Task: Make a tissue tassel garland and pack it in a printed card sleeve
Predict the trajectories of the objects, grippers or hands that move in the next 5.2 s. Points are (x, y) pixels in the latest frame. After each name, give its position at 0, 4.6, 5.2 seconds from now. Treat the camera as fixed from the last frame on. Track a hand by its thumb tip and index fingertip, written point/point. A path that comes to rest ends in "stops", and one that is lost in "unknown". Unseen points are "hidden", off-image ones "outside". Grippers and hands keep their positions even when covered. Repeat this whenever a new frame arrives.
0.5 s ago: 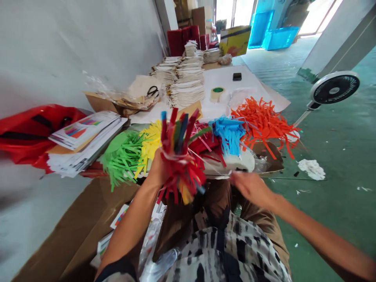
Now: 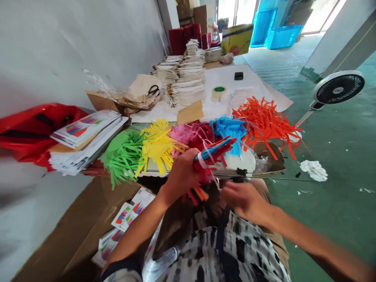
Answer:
multicolored tissue tassel garland bundle: (203, 166) (288, 149) (288, 149)
printed white card sleeve: (85, 128) (188, 180) (252, 208)
left hand: (203, 167)/(203, 165) (171, 165)/(169, 148) (237, 177)/(233, 159)
right hand: (227, 191)/(230, 199) (279, 247)/(272, 248) (279, 175)/(275, 165)

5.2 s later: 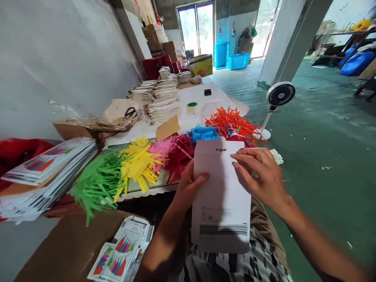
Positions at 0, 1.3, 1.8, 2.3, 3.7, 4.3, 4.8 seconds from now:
printed white card sleeve: (221, 196) (222, 190) (227, 178) (229, 177) (227, 194) (220, 188) (216, 185)
left hand: (208, 174)/(205, 160) (219, 173)/(219, 161) (213, 167)/(208, 158) (218, 176)/(211, 167) (212, 175)/(219, 178) (195, 172)/(201, 182) (193, 167)/(198, 176)
right hand: (238, 164)/(232, 157) (243, 166)/(237, 165) (249, 164)/(242, 158) unknown

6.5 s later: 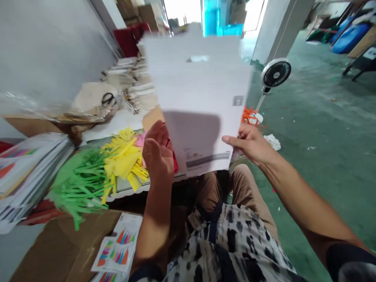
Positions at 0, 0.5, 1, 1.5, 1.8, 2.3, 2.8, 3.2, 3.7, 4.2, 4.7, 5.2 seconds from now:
printed white card sleeve: (199, 106) (177, 132) (198, 148) (200, 146) (198, 144) (196, 140) (199, 139) (198, 136) (197, 135) (199, 134) (199, 136) (197, 142)
left hand: (159, 137)/(161, 126) (186, 154)/(174, 142) (191, 160)/(179, 148) (194, 179)/(201, 172) (197, 175)/(200, 171) (198, 167)/(192, 165) (199, 167)/(192, 160) (196, 167)/(196, 168) (195, 164)/(193, 163) (195, 163)/(192, 158) (192, 164)/(191, 162) (188, 131)/(177, 128)
right hand: (225, 138)/(224, 136) (213, 150)/(200, 136) (228, 166)/(215, 162) (225, 169)/(216, 164) (224, 167)/(219, 165) (216, 161)/(220, 160) (215, 160)/(213, 154) (215, 164)/(213, 162) (212, 160)/(213, 159) (213, 160)/(211, 160) (216, 159)/(210, 160) (219, 164)/(213, 165)

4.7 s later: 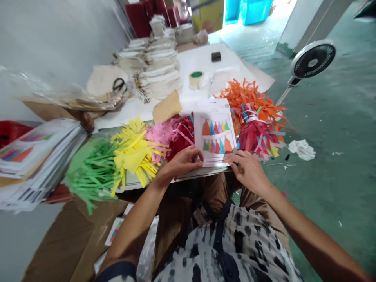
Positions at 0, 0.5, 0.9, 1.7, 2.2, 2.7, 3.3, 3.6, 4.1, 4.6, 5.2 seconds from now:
printed white card sleeve: (214, 134) (211, 142) (256, 143) (246, 172) (243, 178) (241, 187) (242, 186) (245, 189) (243, 196) (239, 205) (239, 214)
left hand: (204, 166)/(203, 162) (202, 128)/(189, 123) (267, 200)/(273, 162) (214, 149)/(213, 132) (208, 153)/(205, 137) (205, 166)/(205, 154) (208, 173)/(200, 171) (212, 173)/(205, 177) (213, 170)/(205, 159) (212, 169)/(209, 171) (214, 177)/(223, 178)
right hand: (231, 162)/(225, 163) (235, 169)/(229, 170) (265, 162)/(250, 141) (286, 153)/(258, 151) (293, 163)/(255, 161) (278, 161)/(263, 148) (268, 167)/(274, 160) (276, 164)/(276, 164) (274, 165)/(279, 156) (262, 173)/(260, 154) (260, 176)/(251, 179)

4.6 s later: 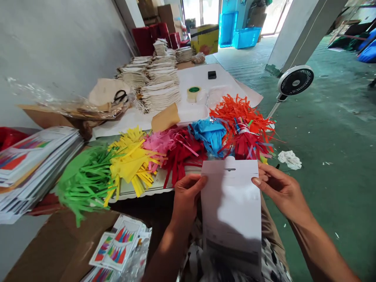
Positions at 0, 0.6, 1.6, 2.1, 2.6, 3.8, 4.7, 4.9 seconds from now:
printed white card sleeve: (231, 213) (234, 224) (240, 227) (240, 228) (244, 231) (243, 231) (235, 227) (233, 226)
left hand: (207, 177)/(204, 179) (209, 185)/(217, 187) (218, 180)/(225, 183) (228, 189)/(229, 182) (237, 218)/(236, 200) (240, 219)/(236, 201) (228, 188)/(225, 189) (222, 188)/(222, 189)
right hand: (253, 181)/(251, 164) (252, 185)/(244, 187) (242, 199)/(233, 183) (243, 200)/(232, 185) (246, 200)/(239, 186) (243, 195)/(237, 185) (240, 194)/(237, 170) (246, 192)/(244, 190)

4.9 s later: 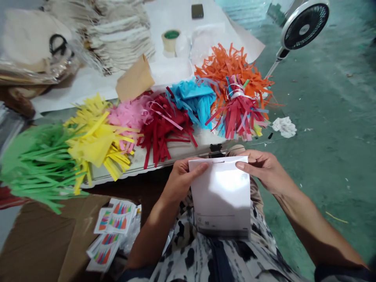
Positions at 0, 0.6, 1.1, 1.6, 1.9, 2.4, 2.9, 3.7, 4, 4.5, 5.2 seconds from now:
printed white card sleeve: (221, 196) (223, 192) (190, 157) (197, 147) (195, 149) stops
tan glossy sticker sheet: (135, 80) (135, 80) (135, 80) (135, 82) (118, 55) (168, 36) (203, 24) (198, 58) (189, 79) (200, 98) (185, 80)
left hand: (209, 165)/(209, 165) (204, 168)/(206, 171) (128, 85)/(154, 110) (131, 89)/(114, 86) (96, 53)/(73, 38) (120, 24)/(117, 26) (125, 8)/(143, 14) (132, 4)/outside (143, 9)/(150, 28) (179, 9)/(187, 61) outside/(141, 45)
right hand: (236, 167)/(233, 164) (230, 165)/(230, 170) (190, 89)/(193, 102) (195, 86)/(198, 86) (181, 79)/(182, 78) (194, 20)/(195, 28) (240, 9)/(235, 12) (239, 55)/(233, 48) (244, 46)/(243, 11) (215, 34)/(208, 36) (211, 55)/(201, 46)

